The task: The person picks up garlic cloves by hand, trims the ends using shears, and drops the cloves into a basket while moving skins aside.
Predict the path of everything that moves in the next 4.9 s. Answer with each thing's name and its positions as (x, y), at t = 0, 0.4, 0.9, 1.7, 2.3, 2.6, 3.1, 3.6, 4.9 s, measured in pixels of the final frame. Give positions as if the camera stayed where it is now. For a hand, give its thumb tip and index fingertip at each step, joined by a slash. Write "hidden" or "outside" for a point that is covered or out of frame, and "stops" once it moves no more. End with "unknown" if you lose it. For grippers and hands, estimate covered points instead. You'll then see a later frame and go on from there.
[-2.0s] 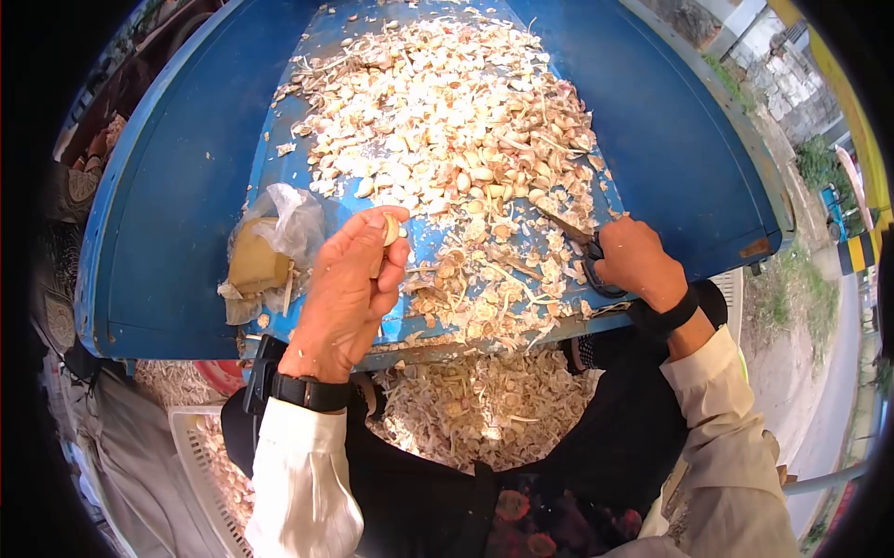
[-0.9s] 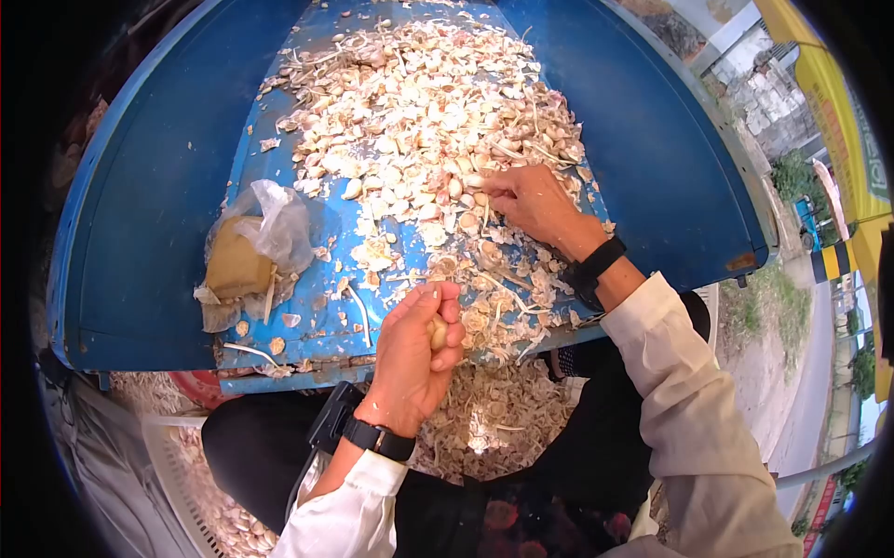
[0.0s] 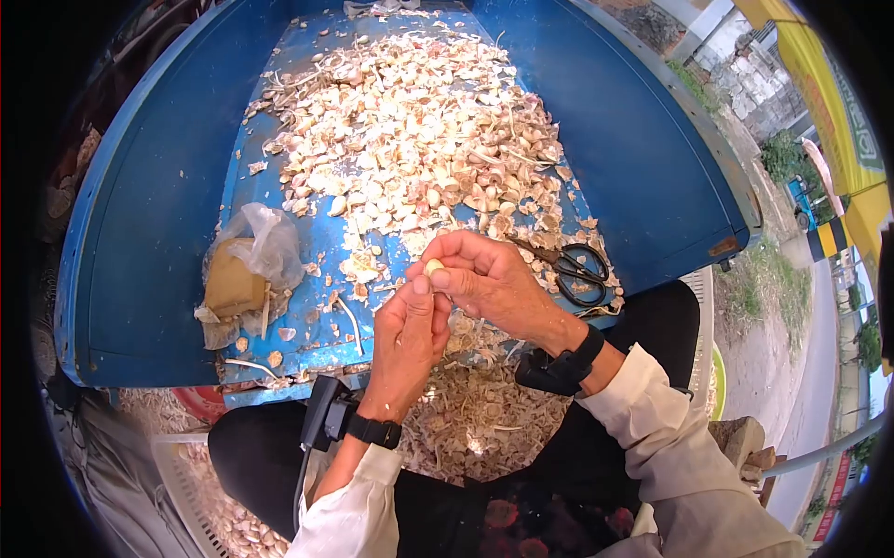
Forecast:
black metal shears: (562, 262) (562, 262) (562, 262) (562, 262) (562, 262) (562, 262) (562, 262) (562, 262) (521, 280)
handful of garlic cloves: hidden hidden hidden (419, 303) (412, 313) (409, 318) (389, 301) (399, 306) (412, 297)
pale garlic clove: (433, 269) (459, 271) hidden hidden hidden hidden hidden hidden hidden
left hand: (422, 275)/(443, 310) (451, 286)/(460, 323) (430, 278)/(448, 280) (385, 264)/(429, 261) (403, 270)/(426, 267) (393, 287)/(412, 275) (372, 266)/(389, 258) (393, 271)/(414, 256) (405, 292)/(405, 273)
right hand: (434, 278)/(424, 269) (469, 253)/(448, 255) (474, 204)/(481, 201) (458, 238)/(462, 233) (410, 261)/(413, 275) (444, 233)/(441, 227) (398, 235)/(406, 239) (741, 279)/(720, 257) (515, 330)/(561, 304)

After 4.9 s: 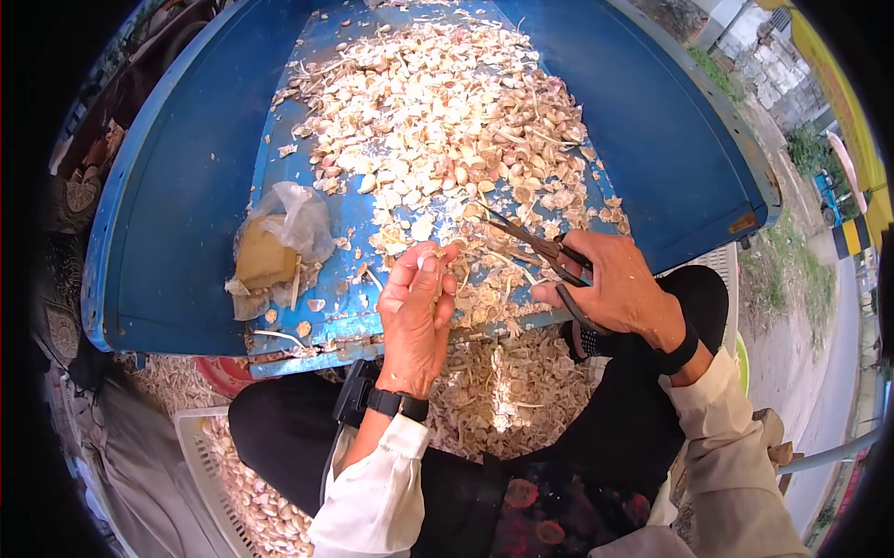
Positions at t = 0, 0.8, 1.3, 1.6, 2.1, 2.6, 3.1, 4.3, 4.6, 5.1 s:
black metal shears: (545, 251) (557, 215) (564, 220) (564, 220) (564, 220) (564, 220) (564, 220) (573, 220) (554, 234) (491, 279)
clear plastic bag with yellow block: (277, 247) (277, 247) (257, 252) (282, 261) (242, 274) (232, 259) (295, 248) (282, 248) stops
handful of garlic cloves: (439, 265) (317, 326) hidden hidden hidden hidden hidden hidden hidden hidden
left hand: (431, 259)/(432, 243) (275, 290)/(297, 254) (259, 510)/(248, 503) (271, 512)/(255, 505) (246, 518)/(226, 505) (266, 281)/(316, 261) (288, 239)/(280, 234) (446, 273)/(448, 251) (400, 264)/(412, 242) (413, 263)/(416, 246)
right hand: (538, 297)/(583, 275) (553, 248)/(584, 241) (248, 304)/(226, 272) (248, 272)/(253, 254) (233, 237)/(233, 219) (352, 185)/(344, 182) (513, 293)/(507, 281) (619, 240)/(605, 208) (586, 215)/(580, 189) (499, 334)/(527, 282)

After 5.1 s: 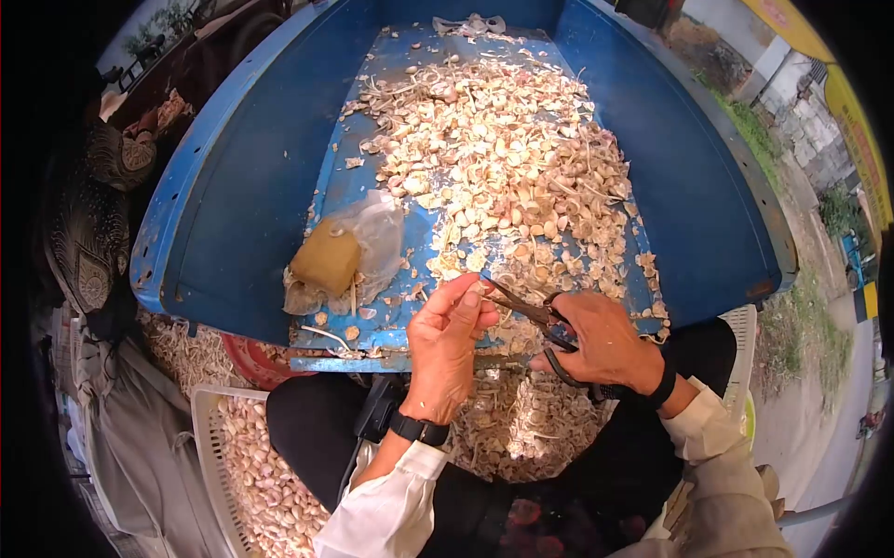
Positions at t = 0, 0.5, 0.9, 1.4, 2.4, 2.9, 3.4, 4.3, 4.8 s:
black metal shears: (538, 315) (577, 259) (536, 216) (556, 260) (512, 196) (510, 240) (540, 290) (536, 220) (508, 205)
handful of garlic cloves: (475, 293) (499, 304) (491, 316) (499, 289) (471, 303) (487, 308) (462, 302) (488, 307) (491, 308)
left hand: (474, 292)/(477, 277) (497, 305)/(501, 288) (488, 282)/(505, 291) (497, 290)/(501, 279) (450, 281)/(468, 285) (495, 275)/(501, 263) (482, 279)/(479, 263) (473, 271)/(496, 280) (492, 277)/(502, 275)
right hand: (536, 364)/(566, 322) (561, 296)/(579, 287) (550, 232)/(561, 223) (538, 301)/(561, 281) (516, 220)/(528, 213) (509, 282)/(522, 263) (539, 329)/(580, 304) (528, 246)/(538, 240) (518, 219)/(527, 215)

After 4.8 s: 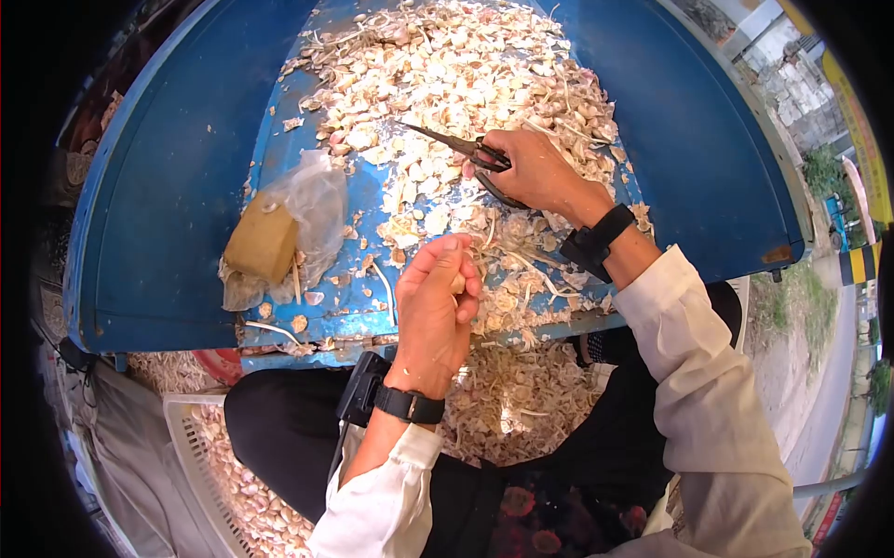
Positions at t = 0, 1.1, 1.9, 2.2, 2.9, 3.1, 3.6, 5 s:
black metal shears: (472, 151) (817, 343) (612, 342) (629, 172) (591, 172) (560, 216) (552, 297) (573, 170)
handful of garlic cloves: (457, 283) (499, 307) (542, 347) (531, 325) (511, 297) (494, 305) (453, 302) (490, 293)
left hand: (454, 243)/(468, 239) (504, 276)/(508, 254) (551, 316)/(564, 307) (517, 292)/(545, 283) (503, 251)/(524, 248) (496, 263)/(505, 243) (484, 273)/(471, 247) (477, 243)/(488, 254)
right hand: (486, 167)/(497, 162) (799, 334)/(803, 333) (600, 391)/(644, 354) (612, 195)/(634, 193) (562, 228)/(584, 210) (537, 274)/(561, 250) (540, 343)/(586, 315) (575, 193)/(584, 189)

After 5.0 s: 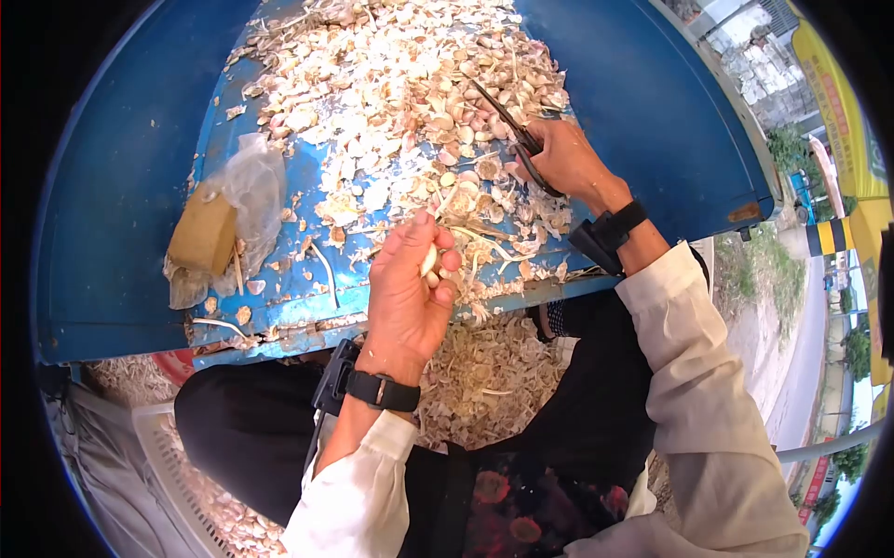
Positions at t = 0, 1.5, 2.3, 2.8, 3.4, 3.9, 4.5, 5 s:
black metal shears: (520, 135) (492, 213) (459, 159) (487, 122) (441, 109) (434, 173) (498, 131) (432, 150)
handful of garlic cloves: (430, 264) (392, 256) hidden hidden hidden hidden hidden hidden
handful of garlic cloves: hidden hidden hidden hidden (366, 226) (383, 238) (398, 270) (386, 253)
left hand: (413, 211)/(426, 222) (404, 228)/(405, 212) (136, 466)/(127, 445) (210, 516)/(190, 505) (324, 190)/(380, 194) (410, 201)/(416, 193) (383, 232)/(397, 231) (418, 201)/(423, 196)
right hand: (523, 159)/(532, 154) (502, 267)/(544, 213) (471, 182)/(489, 171) (472, 182)/(474, 148) (434, 156)/(446, 144) (435, 198)/(443, 178) (495, 162)/(514, 156) (427, 181)/(455, 175)

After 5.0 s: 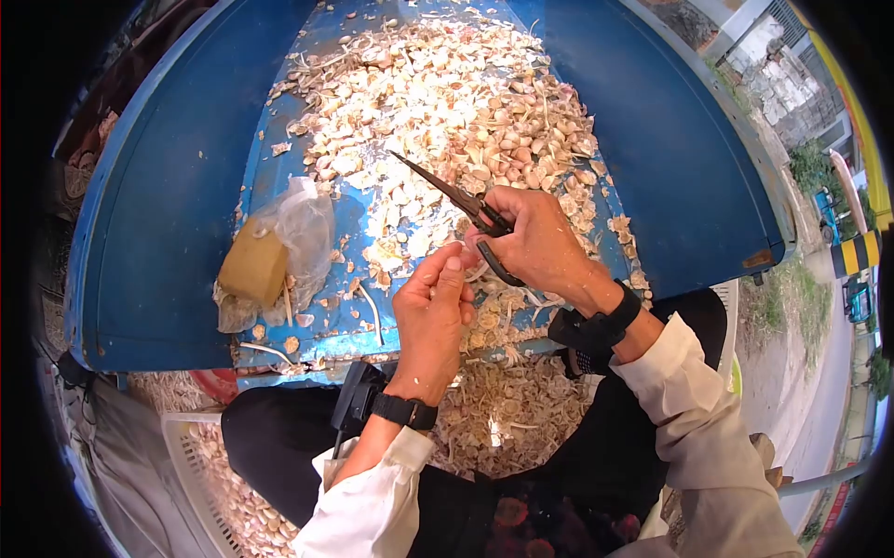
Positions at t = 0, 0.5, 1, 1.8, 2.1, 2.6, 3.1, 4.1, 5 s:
black metal shears: (472, 208) (444, 214) (497, 265) (504, 165) (507, 176) (480, 178) (828, 341) (660, 231) (588, 154)
handful of garlic cloves: (432, 304) (422, 289) (412, 275) (439, 292) (431, 289) (419, 283) (450, 269) (576, 260) (492, 309)
left hand: (460, 256)/(464, 249) (418, 257)/(424, 251) (416, 258)/(423, 238) (430, 259)/(449, 263) (444, 244)/(455, 243) (407, 246)/(420, 239) (448, 222)/(461, 218) (608, 256)/(599, 252) (497, 256)/(515, 274)
right hand: (468, 237)/(493, 231) (452, 247)/(474, 235) (502, 307)/(543, 271) (520, 184)/(530, 179) (514, 194)/(538, 186) (476, 212)/(492, 202) (808, 315)/(810, 322) (653, 283)/(672, 262) (574, 175)/(587, 176)

